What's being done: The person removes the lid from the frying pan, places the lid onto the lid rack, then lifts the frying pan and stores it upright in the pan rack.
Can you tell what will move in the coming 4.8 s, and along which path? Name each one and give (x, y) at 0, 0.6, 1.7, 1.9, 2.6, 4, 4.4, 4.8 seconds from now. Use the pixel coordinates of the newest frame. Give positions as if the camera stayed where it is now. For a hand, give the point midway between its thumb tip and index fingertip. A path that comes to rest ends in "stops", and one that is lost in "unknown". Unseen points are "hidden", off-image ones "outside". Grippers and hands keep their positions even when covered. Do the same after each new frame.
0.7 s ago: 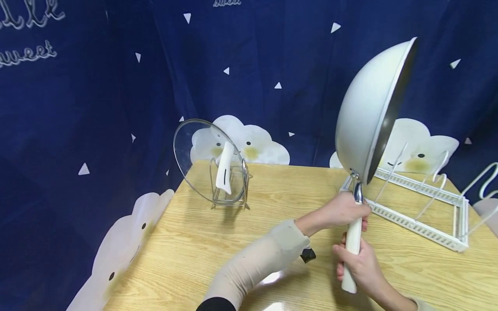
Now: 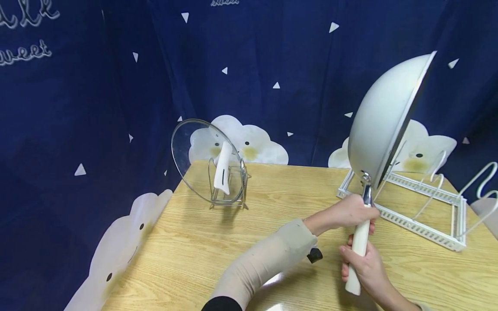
white frying pan: (384, 134) (392, 138) (394, 152) (394, 154) (389, 159) stops

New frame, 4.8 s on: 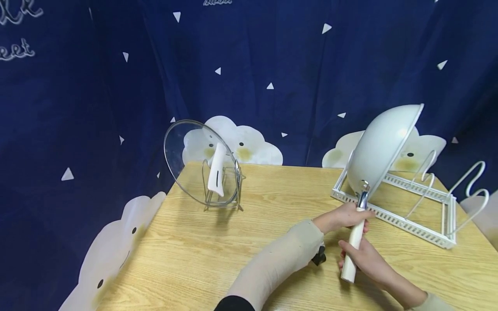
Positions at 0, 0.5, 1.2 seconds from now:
left hand: (374, 219) (373, 218) (364, 216)

